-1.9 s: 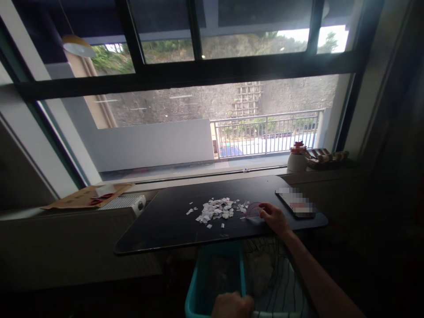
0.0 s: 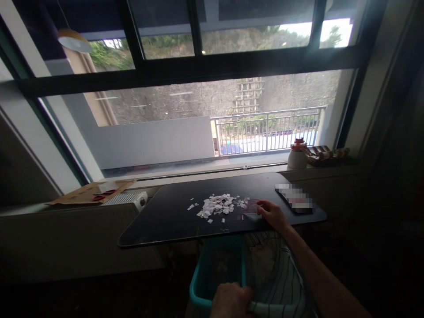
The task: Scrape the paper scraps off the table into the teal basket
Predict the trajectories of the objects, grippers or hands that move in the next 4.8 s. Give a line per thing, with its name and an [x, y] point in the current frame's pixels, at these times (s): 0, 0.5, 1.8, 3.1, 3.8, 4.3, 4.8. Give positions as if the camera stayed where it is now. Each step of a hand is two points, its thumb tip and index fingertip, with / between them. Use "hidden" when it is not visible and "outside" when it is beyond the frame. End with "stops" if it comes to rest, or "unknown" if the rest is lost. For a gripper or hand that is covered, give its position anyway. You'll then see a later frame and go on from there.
teal plastic basket: [220, 270] [220, 271] [220, 272] [229, 270] [230, 273] [221, 272] [222, 274]
translucent pink plastic scraper: [252, 208] [251, 211] [253, 213] [253, 219] [247, 215] [249, 217] [245, 219]
left hand: outside/[248, 307] outside/[248, 306] outside/[248, 310] outside/[259, 306] outside/[261, 308] [254, 317]/[252, 307] outside/[253, 310]
right hand: [258, 207]/[256, 205] [257, 210]/[256, 207] [259, 211]/[257, 208] [259, 216]/[258, 214] [252, 213]/[251, 211] [256, 216]/[254, 214] [250, 218]/[249, 216]

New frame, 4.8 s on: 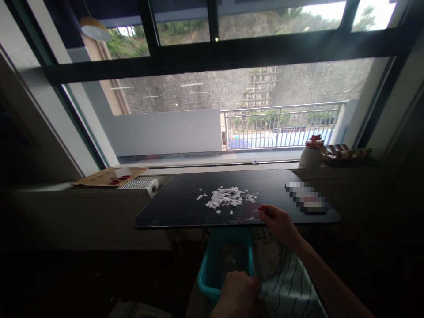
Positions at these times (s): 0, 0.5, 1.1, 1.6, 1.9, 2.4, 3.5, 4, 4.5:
translucent pink plastic scraper: [252, 213] [248, 213] [265, 213] [271, 214] [274, 215] [269, 215] [246, 217] [226, 208] [228, 204]
right hand: [258, 212]/[257, 210] [255, 213]/[253, 211] [271, 211]/[269, 211] [274, 214]/[273, 212] [280, 214]/[278, 213] [274, 216]/[272, 214] [252, 216]/[251, 215] [230, 207]/[228, 206] [232, 204]/[231, 203]

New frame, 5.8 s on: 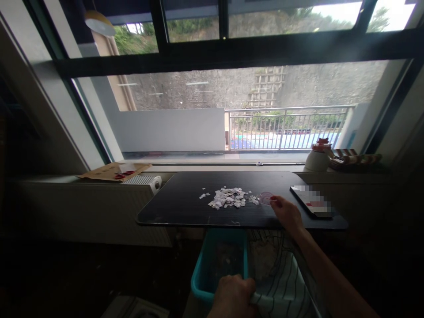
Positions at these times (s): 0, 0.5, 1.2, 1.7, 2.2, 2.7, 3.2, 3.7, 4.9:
translucent pink plastic scraper: [266, 199] [245, 203] [249, 208] [251, 205] [248, 207] [239, 216] [239, 217] [246, 208] [241, 217]
right hand: [271, 201]/[269, 200] [249, 205]/[246, 204] [256, 209]/[254, 208] [256, 208]/[254, 208] [253, 208]/[251, 208] [246, 215]/[244, 214] [245, 216]/[243, 216] [253, 210]/[251, 209] [248, 215]/[246, 216]

